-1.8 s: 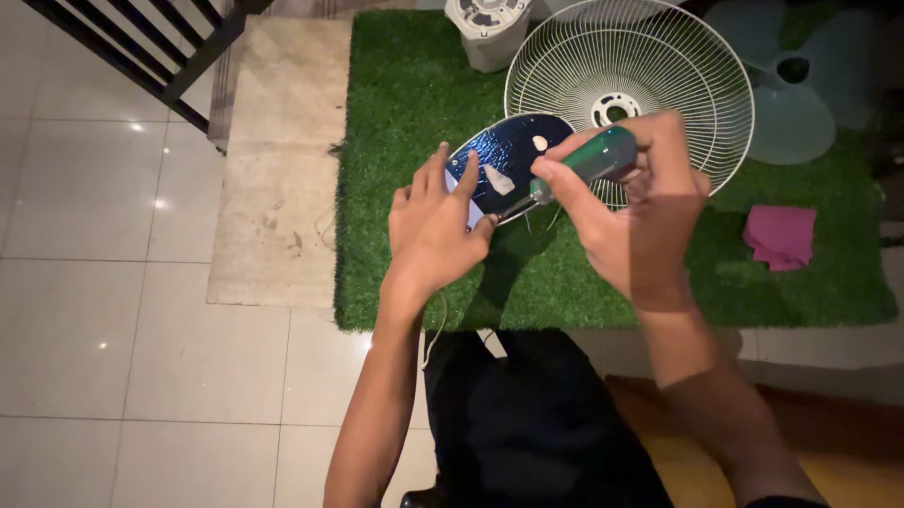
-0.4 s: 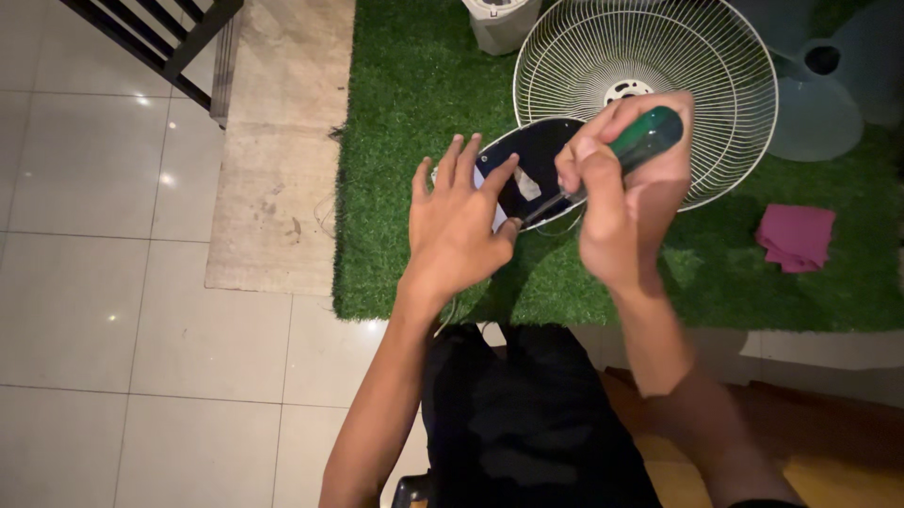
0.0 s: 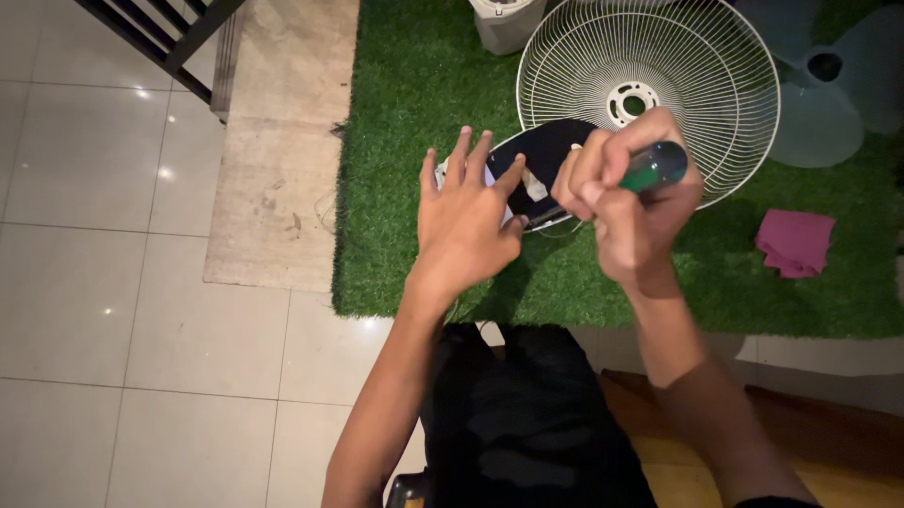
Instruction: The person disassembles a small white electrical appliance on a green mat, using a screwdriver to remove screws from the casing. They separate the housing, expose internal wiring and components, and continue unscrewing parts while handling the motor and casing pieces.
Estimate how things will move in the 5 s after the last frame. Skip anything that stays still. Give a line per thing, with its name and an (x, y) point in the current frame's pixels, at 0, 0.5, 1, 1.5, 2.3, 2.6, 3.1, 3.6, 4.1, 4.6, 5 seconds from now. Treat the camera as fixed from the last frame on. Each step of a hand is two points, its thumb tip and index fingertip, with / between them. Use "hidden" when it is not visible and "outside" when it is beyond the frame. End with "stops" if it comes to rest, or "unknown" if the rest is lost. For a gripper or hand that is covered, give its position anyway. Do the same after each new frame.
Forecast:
green-handled screwdriver: (621, 181) (636, 193) (579, 174) (564, 181) (527, 202) (542, 204) (566, 200) (575, 203) stops
black oval base cover plate: (540, 171) (540, 170) (525, 164) (514, 169) (509, 172) (517, 169) (534, 167) (537, 168) (536, 164) stops
white fan stand with motor: (508, 214) (508, 214) (487, 211) (476, 219) (477, 217) (484, 214) (503, 212) (499, 214) stops
left hand: (520, 227)/(522, 158) (517, 223)/(517, 155) (503, 233)/(507, 162) (494, 240)/(502, 220) (495, 240)/(501, 220) (503, 237)/(509, 219) (519, 232)/(524, 214) stops
right hand: (600, 178)/(613, 167) (657, 154)/(631, 193) (602, 157)/(601, 142) (601, 180)/(574, 155) (538, 211)/(540, 161) (596, 210)/(581, 170) (633, 215)/(625, 170) (632, 207)/(634, 176) (596, 226)/(656, 194) (575, 243)/(601, 172) (581, 238)/(571, 182)

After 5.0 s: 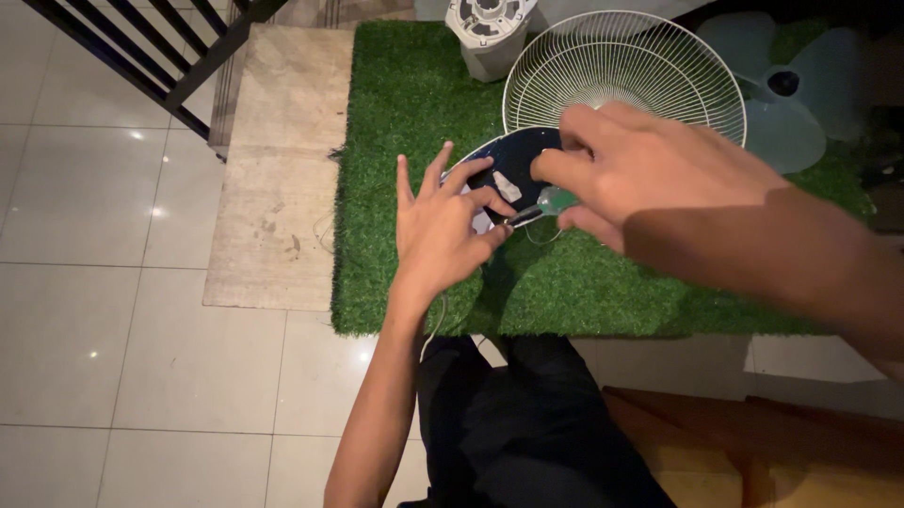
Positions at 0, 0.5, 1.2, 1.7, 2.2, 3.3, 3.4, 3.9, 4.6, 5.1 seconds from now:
left hand: (504, 237)/(509, 218) (504, 235)/(508, 218) (504, 238)/(499, 219) (505, 243)/(509, 214) (505, 241)/(490, 222) stops
right hand: (564, 230)/(552, 181) (562, 233)/(546, 191) (541, 229)/(518, 161) (566, 206)/(535, 153) (548, 219)/(509, 163) (545, 220)/(530, 154) (538, 197)/(527, 150) (539, 198)/(522, 151) (563, 208)/(528, 153) (578, 201)/(542, 154)

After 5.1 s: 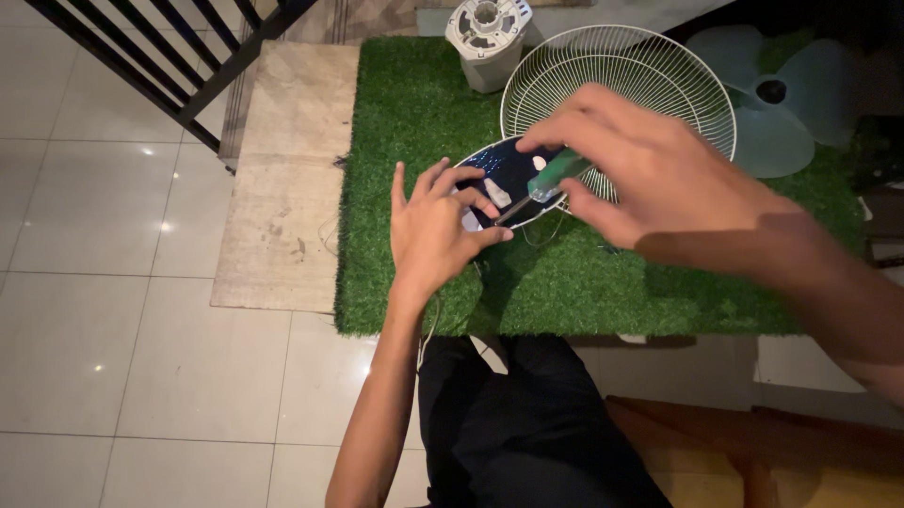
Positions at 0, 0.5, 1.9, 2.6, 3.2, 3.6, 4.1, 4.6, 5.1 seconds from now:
green-handled screwdriver: (549, 181) (621, 155) (553, 257) hidden hidden hidden hidden (561, 253) (561, 253)
black oval base cover plate: (508, 181) (515, 179) (512, 180) (523, 180) (522, 179) (518, 178) (514, 178) (507, 180) (545, 177)
white fan stand with motor: (472, 220) (474, 220) (464, 222) (481, 222) (475, 224) (480, 230) (463, 220) (459, 219) (508, 212)
small dark screw: hidden (496, 222) (496, 222) (496, 222) (497, 228) (497, 232) (483, 235) (549, 193) (622, 235)
left hand: (506, 241)/(490, 222) (508, 241)/(485, 223) (495, 244)/(478, 227) (519, 250)/(486, 227) (510, 219)/(483, 225) (475, 201)/(482, 200) (479, 213)/(483, 195) (469, 212)/(477, 191) (523, 212)/(521, 182)
right hand: (568, 192)/(533, 146) (664, 157)/(659, 105) (565, 274)/(565, 257) (547, 222)/(538, 206) (500, 244)/(494, 221) (505, 241)/(492, 226) (489, 243)/(489, 228) (551, 197)/(547, 185) (624, 239)/(627, 230)

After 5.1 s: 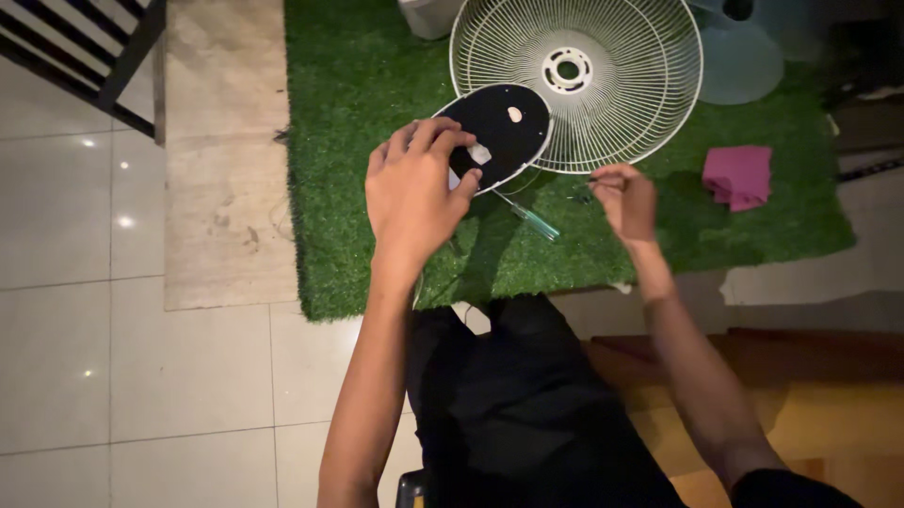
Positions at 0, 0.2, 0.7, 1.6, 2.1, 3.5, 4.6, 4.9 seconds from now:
black oval base cover plate: (492, 135) (498, 134) (502, 132) (471, 145) (435, 149) (472, 186) (485, 180) (482, 173)
white fan stand with motor: (456, 179) (463, 177) (465, 173) (430, 185) (392, 198) (436, 236) stops
small dark screw: (590, 182) (593, 198) (588, 206) hidden hidden hidden hidden hidden
left hand: (473, 177)/(466, 144) (482, 175)/(474, 138) (485, 176)/(477, 134) (459, 199)/(430, 116) (428, 205)/(380, 126) (472, 245)/(401, 174) (482, 243)/(417, 169) (481, 239)/(407, 165)
right hand: (593, 186)/(595, 175) (597, 201)/(601, 191) (608, 201)/(605, 196) (479, 159)/(471, 123) (457, 165)/(449, 106) (504, 170)/(530, 126) (526, 160)/(534, 135) (524, 133)/(526, 123)

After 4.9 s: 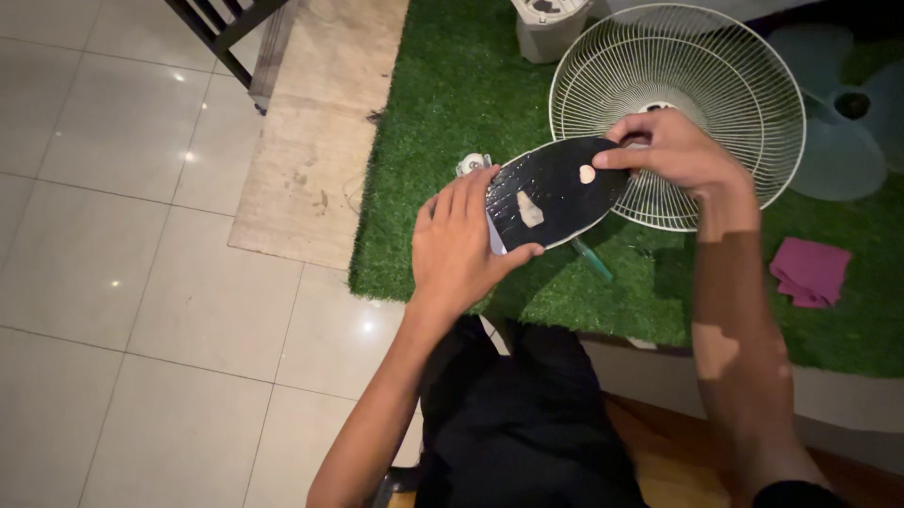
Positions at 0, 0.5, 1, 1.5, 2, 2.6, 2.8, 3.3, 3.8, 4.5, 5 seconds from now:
black oval base cover plate: (552, 193) (602, 129) (596, 121) (570, 156) (564, 173) (548, 175) (528, 194) (552, 220) (554, 234) stops
white fan stand with motor: (499, 237) (504, 209) (371, 203) (358, 221) (355, 218) stops
left hand: (536, 255)/(489, 166) (507, 260)/(442, 168) (353, 196)/(327, 164) (321, 193)/(324, 184) (325, 209)/(303, 186) (449, 213)/(410, 179) (487, 204)/(507, 184) (513, 219)/(553, 209) (520, 226)/(549, 219) unknown
right hand: (602, 167)/(605, 159) (662, 99)/(657, 101) (659, 114)/(656, 116) (623, 155)/(620, 154) (615, 176)/(608, 174) (587, 206)/(584, 198) (569, 226)/(565, 214) (578, 268)/(574, 262) (635, 260)/(647, 245) (631, 250)/(645, 242) (629, 251)/(635, 241)

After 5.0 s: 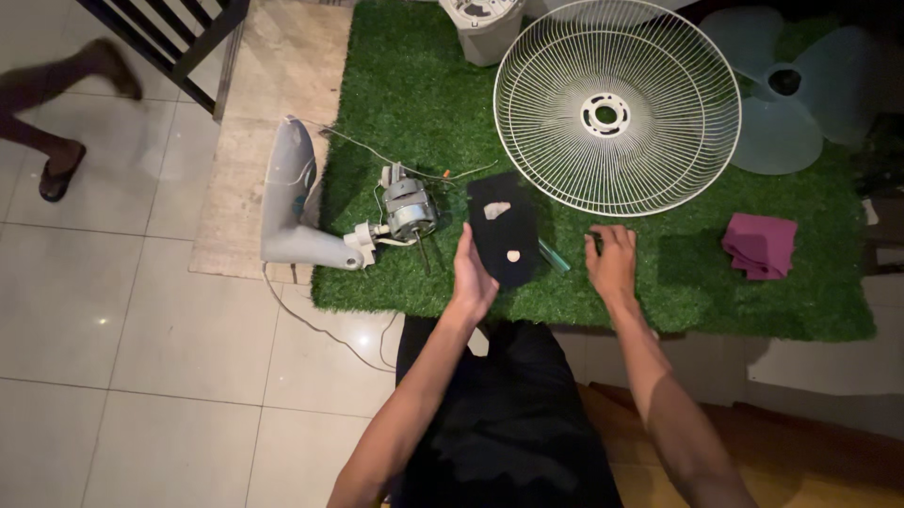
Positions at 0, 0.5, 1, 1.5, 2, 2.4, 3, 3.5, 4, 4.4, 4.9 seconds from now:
black oval base cover plate: (503, 230) (500, 232) (508, 234) (522, 239) (512, 239) (502, 232) (496, 229) (480, 214) (468, 196) (465, 174) (470, 154)
bunch of small dark screws: (595, 238) (598, 240) (606, 225) (520, 224) (495, 230) (489, 227) (493, 225) (478, 205) (467, 184) (464, 161) (467, 142)
left hand: (465, 225)/(497, 215) (463, 227)/(495, 217) (472, 227)/(502, 220) (485, 228)/(516, 220) (494, 235)/(502, 230) (487, 230)/(495, 223) (476, 224)/(488, 218) (459, 210)/(474, 203) (445, 190)/(461, 188) (444, 164)/(460, 165) (446, 168)/(451, 158)
right hand: (589, 239)/(593, 228) (593, 239)/(596, 228) (606, 221)/(607, 210) (528, 233)/(527, 214) (504, 239)/(497, 219) (498, 238)/(491, 208) (511, 225)/(507, 199) (516, 229)/(516, 205) (500, 216)/(500, 202) (495, 194)/(494, 184) (496, 171)/(495, 163)

